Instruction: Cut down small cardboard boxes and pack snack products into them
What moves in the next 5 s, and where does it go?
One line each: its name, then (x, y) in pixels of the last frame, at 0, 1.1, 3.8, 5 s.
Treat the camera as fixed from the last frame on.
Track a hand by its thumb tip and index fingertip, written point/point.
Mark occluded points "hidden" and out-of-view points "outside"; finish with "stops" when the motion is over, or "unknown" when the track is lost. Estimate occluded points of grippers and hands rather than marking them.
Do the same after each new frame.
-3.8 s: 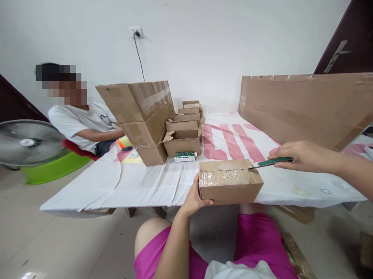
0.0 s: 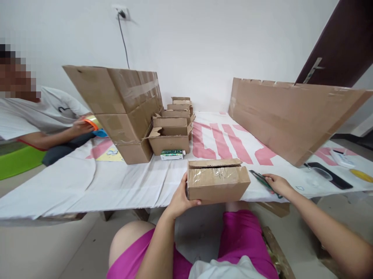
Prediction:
green utility knife: (265, 183) hidden (250, 187) (250, 187)
right hand: (265, 176)/(262, 176) (243, 160)/(243, 161) (265, 229)/(263, 227) (238, 180)/(241, 163)

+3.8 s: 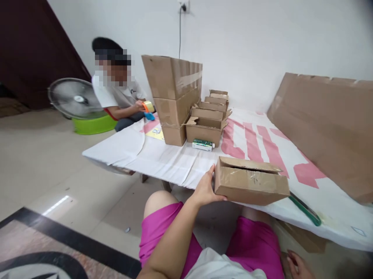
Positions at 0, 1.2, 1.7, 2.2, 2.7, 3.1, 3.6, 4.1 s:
small cardboard box: (251, 182) (248, 181) (247, 181) (245, 181) (249, 191) (244, 188) (252, 188) (246, 185)
right hand: (286, 254)/(283, 251) (272, 190)/(281, 172) (273, 190)/(278, 173) (271, 191)/(271, 176) (272, 202)/(274, 176) (262, 206)/(259, 188) (288, 179)/(280, 174) (263, 208)/(262, 164)

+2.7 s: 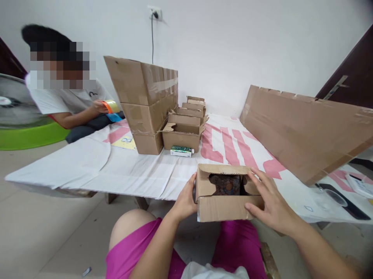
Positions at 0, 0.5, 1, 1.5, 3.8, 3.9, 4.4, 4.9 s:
small cardboard box: (227, 192) (224, 190) (229, 189) (224, 187) (211, 173) (206, 169) (193, 164) (201, 166)
colorful snack packet: (226, 185) (226, 185) (226, 185) (226, 185) (269, 162) (261, 173) (242, 185) (244, 185)
right hand: (248, 199)/(247, 175) (240, 204)/(237, 187) (258, 176)/(252, 172) (241, 206)/(237, 165) (280, 166)/(276, 165) (271, 174)/(268, 174) (249, 187)/(250, 179) (249, 188)/(250, 182)

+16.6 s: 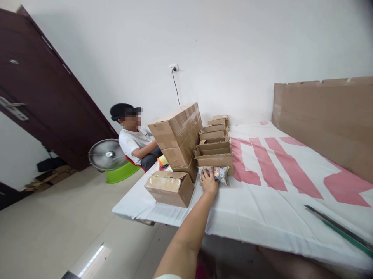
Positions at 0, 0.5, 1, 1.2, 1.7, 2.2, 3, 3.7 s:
green utility knife: (341, 229) (341, 229) (341, 229) (341, 229) (329, 223) (294, 189) (233, 190) hidden
small cardboard box: (170, 188) (170, 188) (206, 200) (240, 205) (245, 206) stops
left hand: (217, 181)/(212, 168) (162, 172)/(152, 167) (189, 195)/(184, 188) (214, 207)/(211, 194) (214, 205)/(216, 196) stops

